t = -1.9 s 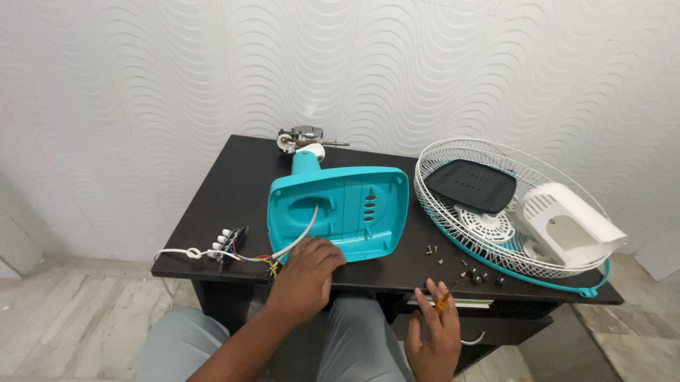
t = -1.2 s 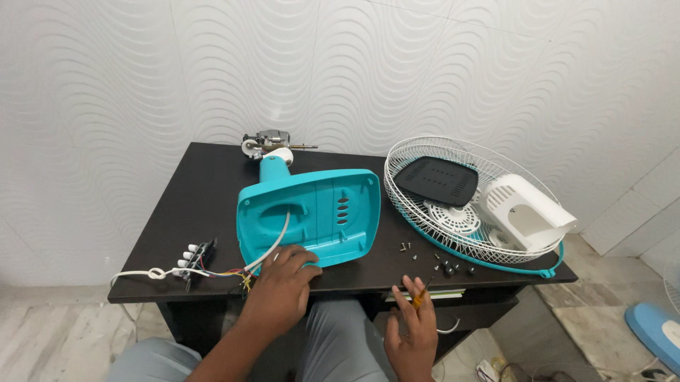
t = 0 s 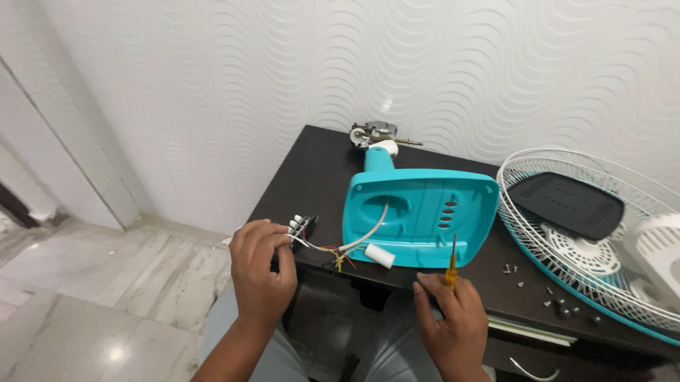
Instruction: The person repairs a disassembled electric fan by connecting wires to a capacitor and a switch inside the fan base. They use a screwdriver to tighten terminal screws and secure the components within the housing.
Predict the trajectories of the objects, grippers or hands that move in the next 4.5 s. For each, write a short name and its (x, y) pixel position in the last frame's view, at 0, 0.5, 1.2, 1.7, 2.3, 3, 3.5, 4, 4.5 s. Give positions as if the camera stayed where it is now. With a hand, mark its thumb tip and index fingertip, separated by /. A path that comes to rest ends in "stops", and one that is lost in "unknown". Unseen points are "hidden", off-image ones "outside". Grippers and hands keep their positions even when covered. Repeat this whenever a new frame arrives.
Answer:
yellow screwdriver: (452, 272) (455, 270) (561, 284) (548, 270) (509, 264) (468, 213) (462, 214) (460, 212) (457, 207)
white cylindrical capacitor: (379, 255) (379, 255) (393, 253) (407, 222) (400, 231) (403, 227) (398, 229) stops
small metal screw: (520, 283) (520, 283) (517, 285) hidden hidden hidden (411, 222) stops
left hand: (283, 241)/(286, 241) (336, 268)/(339, 261) (382, 268)/(395, 247) (402, 236)/(404, 212) (397, 243)/(404, 228) (391, 235)/(400, 221) stops
right hand: (417, 285)/(423, 276) (421, 288)/(427, 278) (525, 290)/(532, 280) (519, 285)/(526, 280) (460, 273)/(467, 266) (424, 228)/(424, 218) (413, 226)/(414, 219) (409, 227)/(414, 212) (408, 226)/(412, 211)

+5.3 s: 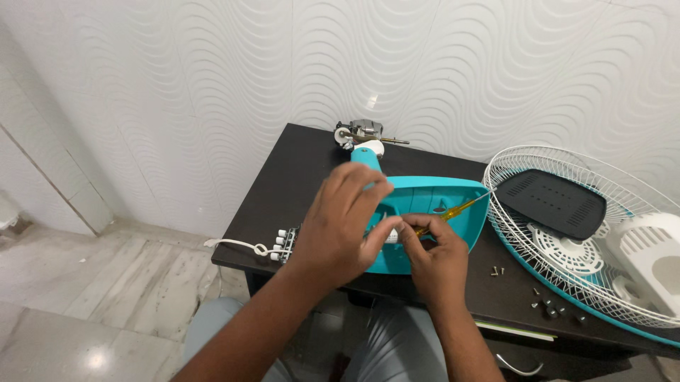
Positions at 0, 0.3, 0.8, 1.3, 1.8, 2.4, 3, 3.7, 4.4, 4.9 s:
yellow screwdriver: (452, 213) (450, 216) (463, 213) (462, 211) (461, 212) (467, 223) (460, 218) (471, 247) (476, 261) (492, 268)
white cylindrical capacitor: (390, 235) (384, 234) (395, 231) (398, 231) (397, 230) (398, 229) (395, 226) (408, 245) (401, 252) (321, 204)
left hand: (389, 227)/(382, 193) (383, 214)/(397, 179) (405, 231)/(410, 180) (388, 244)/(380, 222) (385, 238)/(375, 225) (390, 239)/(375, 224) (394, 231)/(380, 222) (397, 259)/(404, 235) (408, 264)/(395, 230) (322, 195)/(322, 180)
right hand: (399, 225)/(402, 221) (397, 225)/(401, 217) (409, 221)/(411, 218) (408, 222)/(411, 218) (406, 222)/(409, 216) (407, 232)/(416, 215) (404, 222)/(413, 222) (427, 242)/(425, 243) (419, 256)/(421, 252) (442, 257)/(440, 256)

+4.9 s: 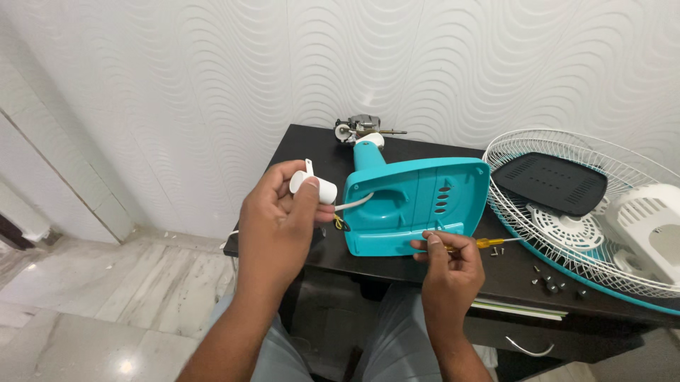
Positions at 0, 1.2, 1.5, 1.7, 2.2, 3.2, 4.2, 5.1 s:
yellow screwdriver: (483, 243) (470, 242) (466, 240) (465, 242) (477, 244) (474, 238) (454, 250) (356, 277)
white cylindrical capacitor: (313, 188) (407, 220) (417, 225) (415, 226) (417, 236) (407, 223) (387, 200) (393, 174)
left hand: (313, 178)/(313, 166) (412, 220)/(407, 205) (407, 243)/(425, 214) (396, 234)/(423, 212) (393, 236)/(416, 227) (396, 237)/(398, 211) (393, 202)/(388, 189) (398, 171)/(391, 162)
right hand: (435, 236)/(434, 235) (415, 239)/(419, 235) (423, 236)/(424, 235) (420, 239)/(420, 238) (430, 235)/(430, 232) (431, 234)/(431, 233) (412, 253)/(409, 251) (377, 231)/(335, 267)

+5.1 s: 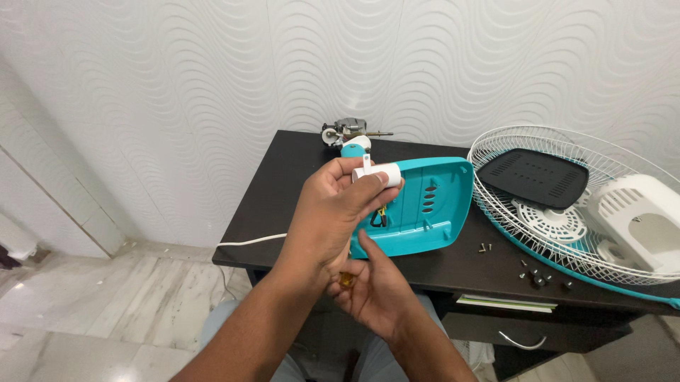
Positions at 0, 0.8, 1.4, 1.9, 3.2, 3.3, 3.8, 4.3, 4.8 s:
yellow screwdriver: (346, 279) (364, 288) (471, 234) (471, 237) (526, 216) (529, 211) (501, 221) (498, 235) (483, 233)
white cylindrical capacitor: (377, 175) (349, 182) (360, 216) (375, 219) (404, 214) (405, 210) (389, 206) (380, 209) (383, 211)
black switch with white buttons: hidden (354, 250) (415, 229) (415, 224) (409, 254) stops
teal fan base with motor: (404, 206) (404, 206) (404, 206) (404, 206) (411, 201) (411, 200) (385, 206) stops
left hand: (381, 172)/(375, 164) (351, 179)/(350, 173) (371, 218)/(368, 203) (378, 228)/(380, 205) (407, 220)/(397, 211) (407, 217)/(396, 209) (394, 211)/(376, 203) (385, 216)/(373, 200) (389, 220)/(370, 201)
right hand: (367, 233)/(326, 270) (364, 258)/(360, 271) (418, 250)/(427, 235) (417, 246)/(429, 231) (477, 203)/(479, 206) (482, 195)/(481, 203) (455, 211)/(455, 218) (447, 219)/(449, 222) (425, 221)/(433, 223)

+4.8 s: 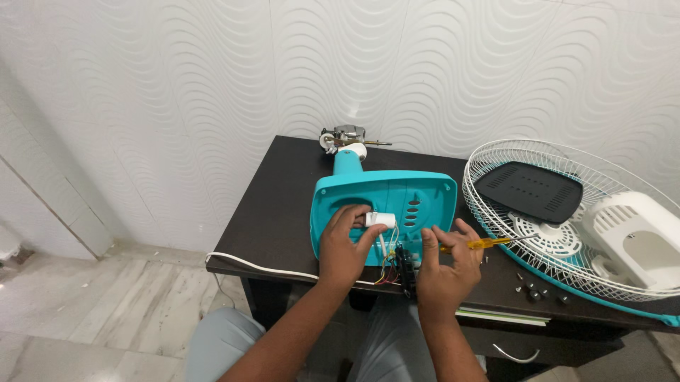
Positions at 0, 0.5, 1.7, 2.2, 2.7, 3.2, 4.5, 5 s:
yellow screwdriver: (478, 244) (476, 244) (475, 242) (472, 244) (472, 243) (471, 260) (420, 230) (429, 227)
white cylindrical capacitor: (380, 220) (383, 220) (365, 219) (364, 213) (359, 206) (361, 219) (360, 212) (368, 221)
left hand: (386, 229)/(368, 210) (380, 225)/(373, 205) (365, 214)/(370, 204) (361, 217)/(364, 199) (360, 225)/(370, 198) (369, 218)/(367, 210) (368, 227)/(373, 212) (368, 228)/(373, 213)
right hand: (422, 230)/(430, 233) (430, 234)/(433, 237) (427, 235)/(431, 237) (424, 236)/(429, 238) (422, 236)/(427, 237) (415, 245)/(421, 239) (375, 223)/(379, 214) (375, 226)/(378, 217)

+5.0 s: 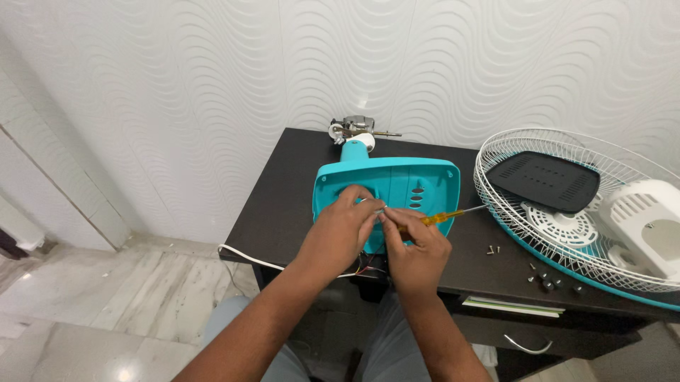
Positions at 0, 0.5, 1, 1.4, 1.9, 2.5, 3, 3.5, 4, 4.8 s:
yellow screwdriver: (439, 218) (442, 210) (449, 206) (440, 200) (442, 201) (446, 206) (446, 204) (447, 208) stops
teal fan base with motor: (386, 204) (386, 204) (386, 204) (386, 204) (386, 204) (406, 207) stops
left hand: (376, 219)/(381, 204) (383, 220)/(384, 215) (385, 221)/(387, 193) (378, 220)/(384, 199) (383, 193)/(383, 177) (381, 214)/(383, 179) (381, 221)/(378, 196) (381, 222)/(375, 197) stops
right hand: (383, 217)/(387, 208) (385, 219)/(390, 207) (392, 217)/(395, 207) (390, 219)/(391, 208) (389, 215)/(389, 208) (394, 209)/(396, 202) stops

